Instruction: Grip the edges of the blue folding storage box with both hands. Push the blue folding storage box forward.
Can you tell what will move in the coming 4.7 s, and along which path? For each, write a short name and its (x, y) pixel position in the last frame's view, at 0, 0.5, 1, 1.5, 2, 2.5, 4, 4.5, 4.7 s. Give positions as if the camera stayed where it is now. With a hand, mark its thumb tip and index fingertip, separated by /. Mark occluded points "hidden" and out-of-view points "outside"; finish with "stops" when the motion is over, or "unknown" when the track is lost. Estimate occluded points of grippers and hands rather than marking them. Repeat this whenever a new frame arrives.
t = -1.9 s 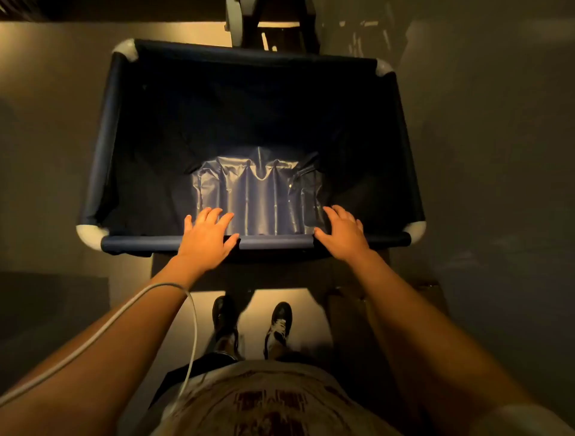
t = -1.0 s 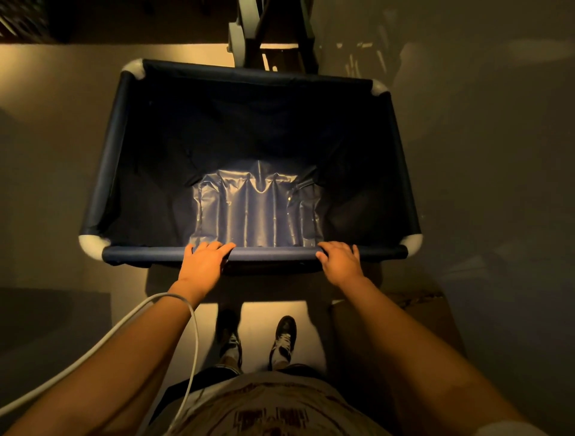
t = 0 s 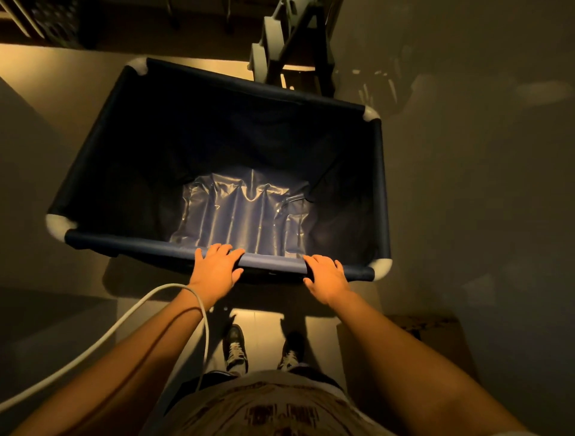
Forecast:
blue folding storage box: (237, 171) (220, 165) (241, 169) (247, 167) (228, 165) (210, 155) (211, 132) (224, 124) (232, 124)
left hand: (242, 269)/(243, 250) (269, 263)/(267, 245) (307, 273)/(302, 257) (315, 270)/(310, 257) (296, 268)/(290, 255) (287, 278)/(278, 259) (266, 257)/(255, 244) (293, 236)/(284, 222) (296, 229)/(291, 215)
right hand: (306, 277)/(305, 255) (341, 276)/(335, 243) (372, 272)/(354, 238) (368, 271)/(356, 243) (344, 273)/(337, 246) (309, 270)/(313, 246) (300, 223)/(299, 202) (327, 184)/(324, 168) (335, 175)/(331, 159)

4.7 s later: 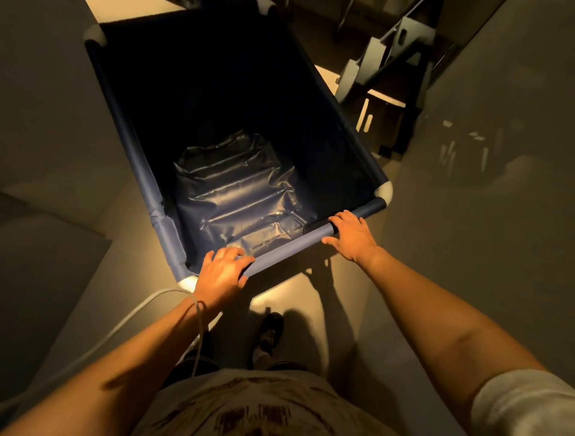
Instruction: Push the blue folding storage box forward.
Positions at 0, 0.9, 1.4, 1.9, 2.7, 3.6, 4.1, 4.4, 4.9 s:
blue folding storage box: (232, 137) (252, 129) (271, 133) (278, 128) (277, 73) (285, 19) outside outside outside
left hand: (248, 276)/(253, 258) (221, 258)/(233, 242) (223, 251)/(221, 238) (216, 248)/(215, 235) (221, 175)/(217, 170) (231, 115)/(230, 108) (238, 83)/(237, 78) (244, 67)/(240, 63) (248, 44)/(242, 40)
right hand: (325, 237)/(332, 217) (313, 238)/(322, 224) (354, 243)/(352, 230) (350, 241)/(348, 228) (345, 182)/(339, 176) (338, 122)/(339, 123) (343, 90)/(339, 85) (342, 72)/(339, 68) (342, 40)/(339, 36)

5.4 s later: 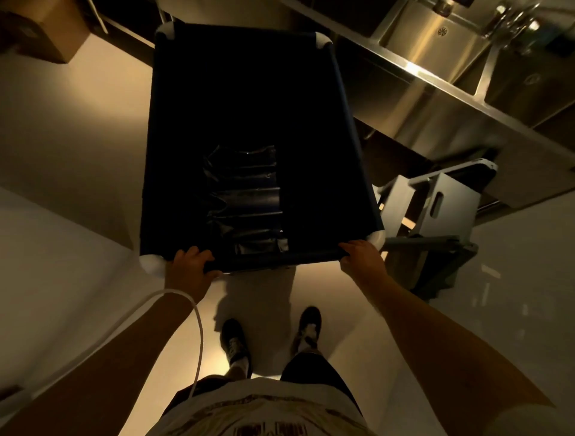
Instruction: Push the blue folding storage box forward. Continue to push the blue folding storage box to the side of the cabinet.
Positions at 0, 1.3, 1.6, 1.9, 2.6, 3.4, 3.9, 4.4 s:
blue folding storage box: (253, 148) (228, 128) (219, 121) (213, 121) (219, 144) (181, 105) (127, 61) (80, 28)
left hand: (217, 277)/(208, 265) (244, 248)/(232, 244) (234, 234)/(223, 229) (241, 234)/(229, 231) (276, 254)/(261, 251) (231, 211)/(216, 210) (183, 167)/(170, 166) (139, 133)/(128, 132)
right hand: (347, 257)/(341, 243) (340, 187)/(329, 178) (330, 173)/(319, 166) (329, 167)/(319, 162) (346, 175)/(334, 167) (303, 140)/(293, 134) (256, 101)/(247, 96) (216, 70)/(207, 67)

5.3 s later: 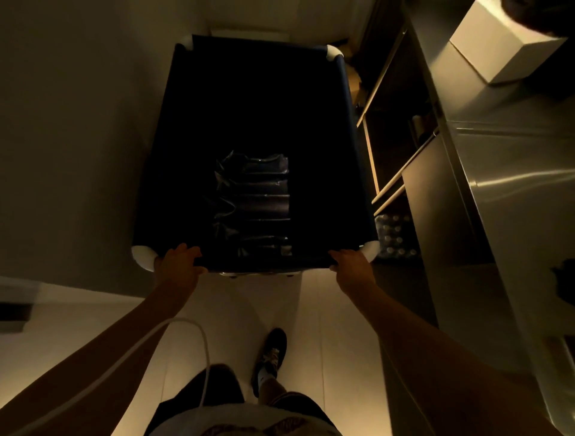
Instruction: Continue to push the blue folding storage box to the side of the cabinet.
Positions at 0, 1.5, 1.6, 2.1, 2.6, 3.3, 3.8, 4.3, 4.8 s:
blue folding storage box: (257, 157) (256, 82) (260, 80) (276, 85) (269, 94) (257, 121) (240, 137) (233, 147) (225, 149)
left hand: (201, 269)/(199, 258) (204, 174)/(206, 166) (202, 170)/(205, 163) (200, 161)/(201, 151) (189, 155)/(191, 147) (166, 185)/(162, 178) (146, 213)/(144, 209) (141, 237)/(138, 223) (144, 247)/(139, 234)
right hand: (335, 265)/(331, 251) (303, 183)/(313, 173) (301, 182)/(311, 174) (302, 193)/(303, 182) (285, 209)/(289, 198) (264, 244)/(268, 228) (257, 267)/(259, 252) (256, 276)/(257, 259) (263, 279)/(263, 260)

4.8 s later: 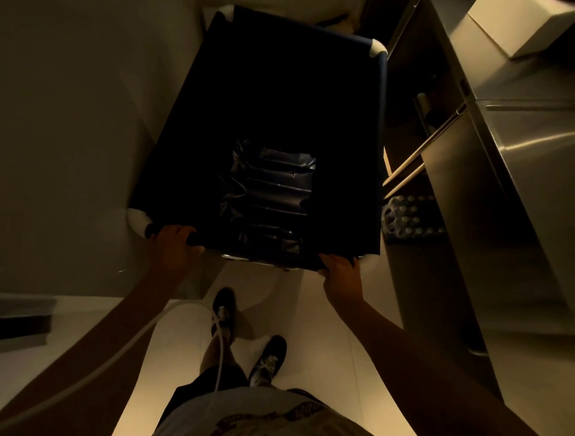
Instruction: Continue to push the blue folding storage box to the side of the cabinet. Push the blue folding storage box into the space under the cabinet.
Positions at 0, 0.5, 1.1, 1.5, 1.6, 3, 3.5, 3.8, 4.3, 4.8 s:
blue folding storage box: (277, 142) (256, 149) (252, 148) (251, 142) (250, 137) (243, 44) (248, 10) outside outside outside
left hand: (201, 250)/(192, 236) (210, 271)/(198, 261) (212, 270)/(201, 261) (214, 263)/(202, 254) (214, 260)/(203, 251) (211, 149)/(203, 140) (216, 106)/(206, 107) (216, 90)/(205, 88) (214, 67)/(203, 65) (214, 52)/(203, 48)
right hand: (326, 272)/(322, 253) (336, 261)/(331, 245) (339, 260)/(334, 243) (339, 250)/(334, 234) (338, 247)/(333, 231) (321, 146)/(314, 135) (313, 106)/(306, 98) (312, 91)/(304, 83) (309, 70)/(300, 61) (302, 44)/(296, 40)

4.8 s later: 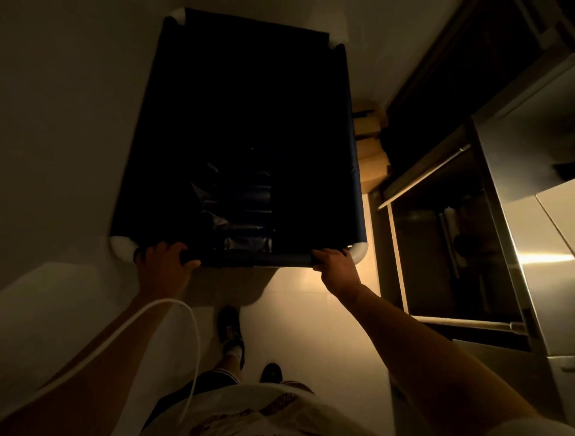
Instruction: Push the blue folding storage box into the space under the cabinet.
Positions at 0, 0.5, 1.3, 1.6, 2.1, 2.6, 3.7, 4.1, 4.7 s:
blue folding storage box: (248, 144) (244, 109) (259, 68) (258, 59) (252, 53) (246, 50) (249, 56) (252, 58) (247, 56)
left hand: (195, 267)/(180, 258) (201, 220)/(188, 211) (208, 168)/(194, 159) (207, 159)/(196, 152) (210, 158)/(197, 152) (210, 156)/(198, 153) (210, 148)/(200, 155) stops
right hand: (320, 265)/(312, 250) (316, 223)/(311, 211) (315, 172)/(309, 164) (314, 164)/(307, 155) (312, 161)/(306, 151) (312, 158)/(307, 149) (313, 165)/(309, 158) stops

